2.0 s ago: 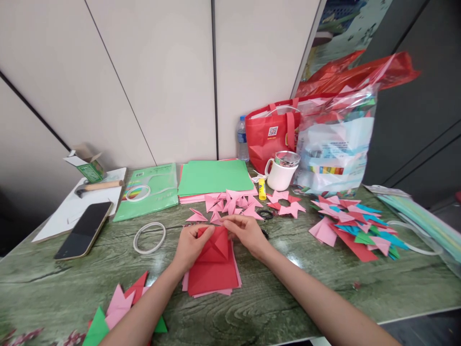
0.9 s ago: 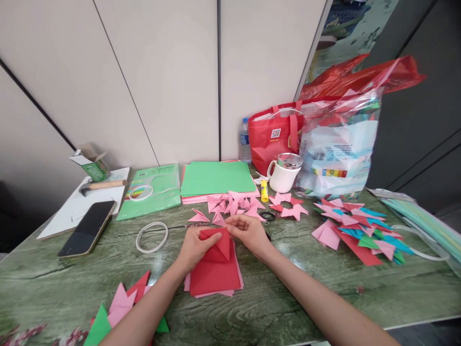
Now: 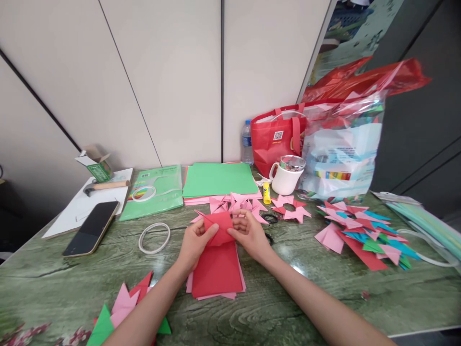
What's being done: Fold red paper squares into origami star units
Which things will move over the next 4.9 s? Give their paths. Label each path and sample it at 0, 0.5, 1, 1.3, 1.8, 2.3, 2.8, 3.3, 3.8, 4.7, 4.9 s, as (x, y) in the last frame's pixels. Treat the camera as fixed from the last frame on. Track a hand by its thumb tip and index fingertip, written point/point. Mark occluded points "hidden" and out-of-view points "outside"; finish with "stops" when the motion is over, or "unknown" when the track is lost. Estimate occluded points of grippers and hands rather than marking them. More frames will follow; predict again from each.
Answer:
folded red origami unit: (218, 228) (219, 222) (230, 214) (224, 221) (220, 218) (221, 215) (223, 218) (222, 220) stops
left hand: (219, 227)/(219, 223) (220, 229)/(220, 224) (213, 222)/(206, 212) (223, 233)/(224, 219) (218, 231)/(221, 223) (221, 235)/(221, 230) (222, 233)/(217, 214) (223, 233)/(220, 224) (224, 232)/(221, 228) stops
right hand: (228, 231)/(232, 216) (229, 229)/(229, 224) (238, 220)/(237, 217) (239, 227)/(238, 221) (228, 234)/(227, 229) (225, 235)/(227, 231) (226, 232)/(230, 218) (225, 233)/(229, 223) (225, 232)/(229, 229) (222, 239)/(226, 224) (223, 236)/(226, 226)

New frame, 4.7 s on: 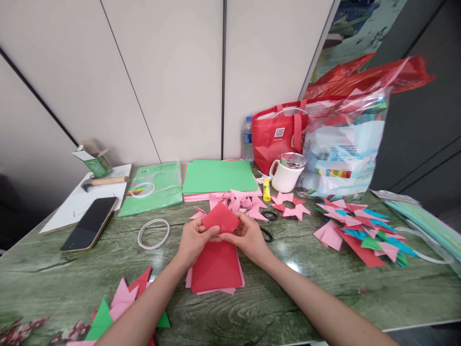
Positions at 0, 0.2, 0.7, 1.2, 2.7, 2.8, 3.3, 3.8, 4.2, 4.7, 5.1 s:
folded red origami unit: (220, 218) (222, 219) (222, 218) (220, 219) (224, 228) (225, 231) (228, 229) (230, 231) (225, 229) (221, 225) (221, 222)
left hand: (223, 228)/(218, 224) (224, 230)/(220, 225) (224, 230)/(218, 224) (224, 232)/(218, 225) (221, 228)/(221, 218) (221, 229)/(223, 221) (221, 225)/(228, 224) (232, 240)/(230, 232) (231, 237)/(228, 241) (222, 230)/(220, 224) (221, 231)/(222, 221)
right hand: (222, 235)/(226, 220) (222, 232)/(226, 222) (224, 233)/(227, 224) (225, 235)/(226, 225) (231, 225)/(230, 209) (232, 224)/(228, 216) (234, 221)/(232, 221) (232, 222)/(233, 215) (228, 225)/(234, 223) (223, 234)/(221, 220) (226, 230)/(222, 219)

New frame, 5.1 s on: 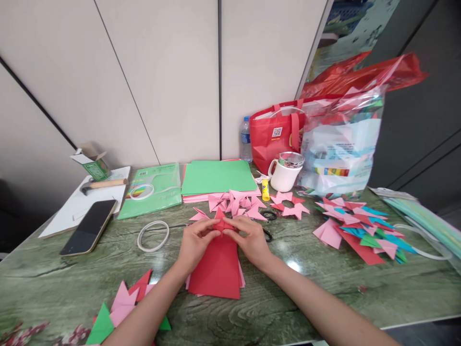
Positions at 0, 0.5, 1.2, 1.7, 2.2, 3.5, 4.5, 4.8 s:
folded red origami unit: (220, 223) (219, 228) (220, 226) (216, 226) (208, 225) (225, 202) stops
red paper square: (215, 268) (215, 268) (215, 268) (215, 268) (215, 268) (215, 268) (214, 256) (211, 245)
left hand: (220, 231)/(221, 222) (219, 230)/(221, 229) (220, 230)/(219, 228) (219, 228)/(221, 227) (217, 226)/(217, 233) (199, 212)/(201, 210) (190, 212)/(194, 210) (188, 212)/(191, 209)
right hand: (225, 231)/(221, 220) (225, 229)/(222, 227) (220, 236)/(223, 231) (224, 233)/(224, 232) (222, 237)/(223, 244) (215, 255)/(212, 240) (220, 274)/(211, 271) (223, 243)/(222, 252)

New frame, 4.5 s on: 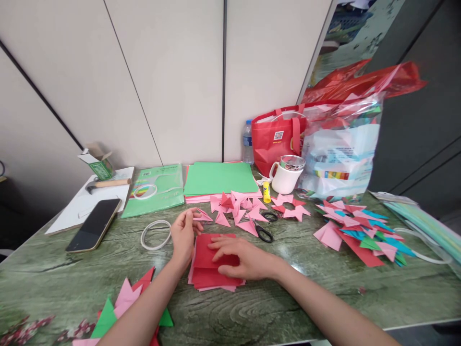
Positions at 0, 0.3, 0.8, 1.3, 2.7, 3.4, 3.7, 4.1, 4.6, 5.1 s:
red paper square: (217, 253) (214, 243) (228, 212) (236, 204) (211, 210) (217, 210) (222, 214) (226, 221) (227, 224) (226, 226)
stack of red and pink paper squares: (215, 272) (215, 272) (215, 272) (215, 272) (216, 257) stops
left hand: (193, 211)/(197, 209) (192, 211)/(194, 208) (211, 217)/(206, 211) (214, 224)/(214, 229) (216, 228)/(221, 220) (209, 213)/(210, 220) (211, 217)/(213, 222) (215, 222)/(207, 204) (214, 221)/(212, 212) (216, 222)/(215, 213)
right hand: (222, 272)/(213, 269) (225, 242)/(224, 250) (246, 217)/(239, 216) (249, 215)/(244, 205) (214, 254)/(219, 215) (235, 223)/(233, 217) (234, 225)/(244, 211) (235, 221)/(237, 213) (233, 224)/(234, 216) (234, 224)/(232, 215)

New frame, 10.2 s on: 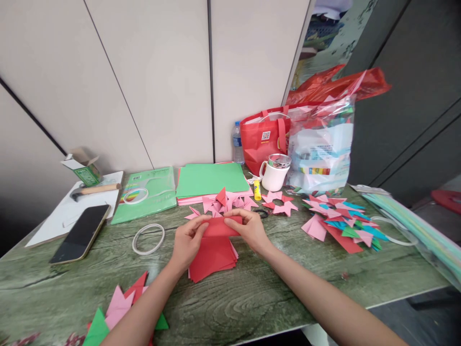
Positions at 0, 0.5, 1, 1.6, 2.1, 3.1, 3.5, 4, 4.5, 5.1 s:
left hand: (207, 225)/(211, 219) (210, 225)/(210, 212) (220, 232)/(217, 228) (217, 229)/(221, 227) (219, 231)/(214, 207) (212, 227)/(215, 215) (212, 227)/(215, 215) (211, 227)/(215, 215) (213, 228)/(217, 217) (209, 226)/(211, 213)
right hand: (226, 220)/(224, 216) (225, 220)/(224, 222) (225, 221)/(223, 222) (227, 218)/(225, 219) (227, 219)/(227, 220) (225, 228)/(224, 216) (225, 226)/(226, 215) (225, 226)/(226, 216) (220, 234)/(223, 218) (223, 230)/(224, 216)

